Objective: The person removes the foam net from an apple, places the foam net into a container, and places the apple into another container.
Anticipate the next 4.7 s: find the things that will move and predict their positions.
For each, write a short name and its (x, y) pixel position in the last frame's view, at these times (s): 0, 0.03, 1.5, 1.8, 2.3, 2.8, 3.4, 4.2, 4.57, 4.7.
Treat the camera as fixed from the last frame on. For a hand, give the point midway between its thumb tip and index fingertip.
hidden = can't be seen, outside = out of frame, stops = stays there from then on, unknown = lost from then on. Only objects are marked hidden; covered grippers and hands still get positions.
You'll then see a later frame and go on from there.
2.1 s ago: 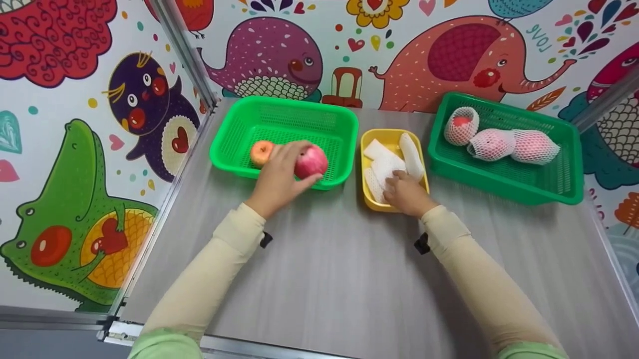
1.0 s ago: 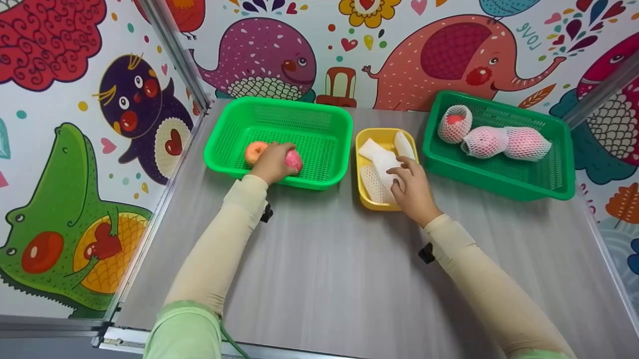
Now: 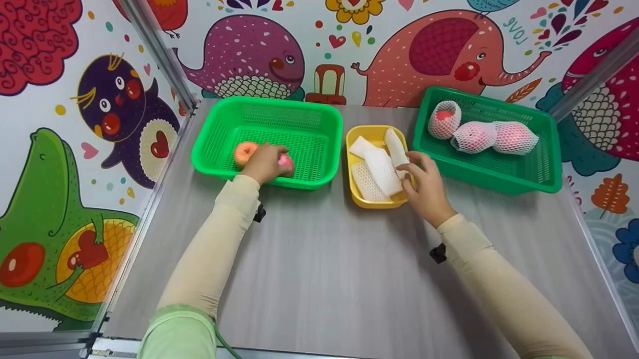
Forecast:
red apple: (444, 119) (444, 119) (444, 119) (444, 117) (443, 117) (440, 121) (438, 129) stops
white foam net: (443, 124) (443, 124) (443, 124) (441, 121) (438, 119) (437, 124) (435, 128) stops
left hand: (289, 164) (289, 164) (295, 219) (292, 233) stops
right hand: (400, 178) (402, 177) (451, 124) (448, 121) (439, 120) (439, 128) (437, 132) stops

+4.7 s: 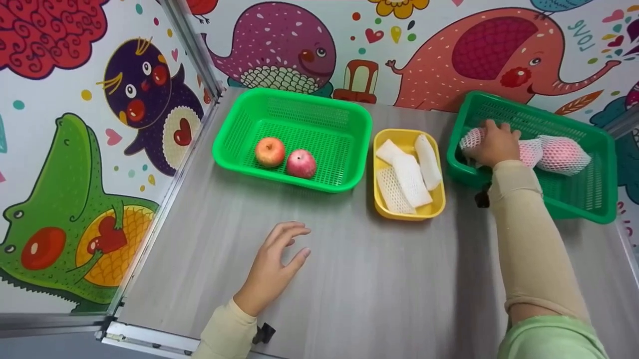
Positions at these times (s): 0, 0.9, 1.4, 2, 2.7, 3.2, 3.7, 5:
red apple: (476, 144) (492, 155) (467, 182) (423, 218) (394, 238) (381, 250) (375, 255) (371, 259)
white foam net: (473, 144) (491, 158) (468, 185) (426, 220) (398, 240) (383, 253) (375, 255) (371, 260)
left hand: (310, 245) (331, 226) (352, 212) (375, 216) (385, 232) (377, 249) (372, 254) (363, 257)
right hand: (473, 145) (489, 156) (466, 184) (421, 221) (401, 238) (388, 248) (379, 258) (373, 263)

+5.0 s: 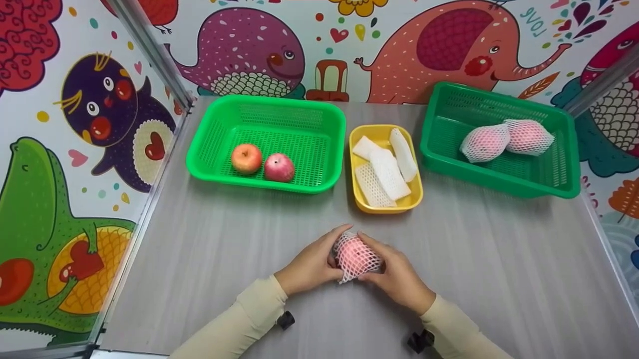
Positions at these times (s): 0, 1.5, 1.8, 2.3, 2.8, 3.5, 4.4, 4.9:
red apple: (355, 255) (350, 259) (349, 260) (350, 258) (351, 258) (350, 236) (267, 130) (238, 123)
white foam net: (356, 256) (367, 255) (392, 221) (398, 165) (375, 174) stops
left hand: (348, 254) (351, 257) (350, 258) (353, 263) (355, 263) (353, 240) (271, 132) (239, 125)
right hand: (358, 259) (380, 249) (406, 217) (410, 177) (373, 191) (368, 199) stops

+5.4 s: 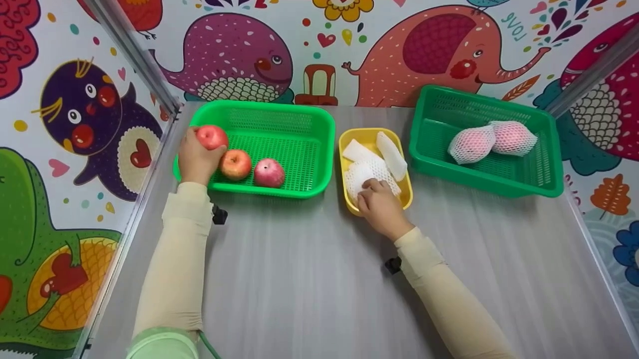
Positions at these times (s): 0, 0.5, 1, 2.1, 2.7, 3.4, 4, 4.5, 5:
red apple: (210, 140) (216, 147) (222, 154) stops
left hand: (211, 140) (215, 148) (223, 153) (303, 142) (332, 193) (341, 222) stops
right hand: (357, 201) (357, 201) (358, 201) (362, 197) (415, 179) (480, 145) (477, 151) (468, 152) (467, 154)

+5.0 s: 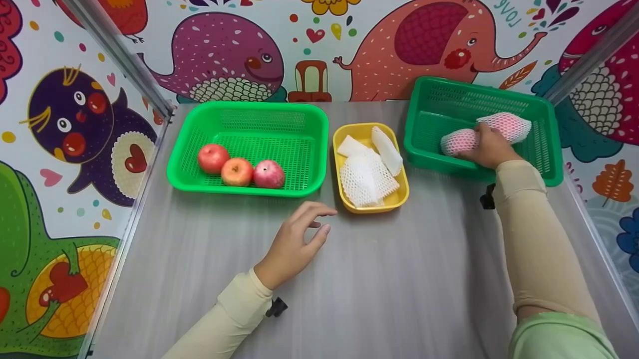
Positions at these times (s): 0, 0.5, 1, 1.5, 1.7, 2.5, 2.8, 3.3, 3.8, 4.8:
dark pink apple: (461, 143) (466, 139) (463, 128) (436, 146) (428, 154) (368, 227) (357, 242) (355, 250) stops
white foam net: (459, 143) (464, 139) (462, 128) (435, 146) (427, 154) (367, 227) (357, 242) (355, 249) (358, 247) (363, 248)
left hand: (332, 225) (333, 226) (338, 196) (353, 160) (357, 164) (352, 228) (346, 243) (344, 249) stops
right hand: (464, 145) (470, 135) (464, 127) (435, 146) (428, 155) (368, 227) (357, 241) (356, 248) (356, 249) (363, 247)

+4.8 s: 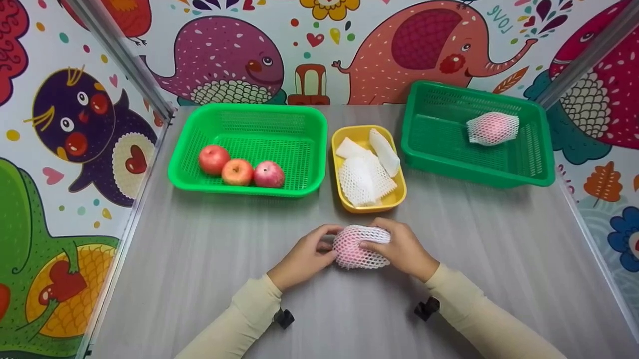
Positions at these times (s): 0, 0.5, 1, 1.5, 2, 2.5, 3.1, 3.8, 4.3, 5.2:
dark pink apple: (353, 246) (348, 246) (341, 244) (340, 245) (336, 244) (337, 244) (335, 226) (286, 152) (269, 136) (269, 145)
white foam net: (361, 246) (360, 245) (361, 238) (384, 185) (385, 161) (368, 172) (363, 172) (367, 173) stops
left hand: (342, 246) (340, 241) (344, 246) (345, 246) (342, 248) (342, 248) (337, 232) (292, 155) (273, 139) (271, 145)
right hand: (362, 245) (362, 241) (364, 231) (397, 184) (393, 160) (372, 188) (360, 191) (365, 190) (367, 193) (373, 194)

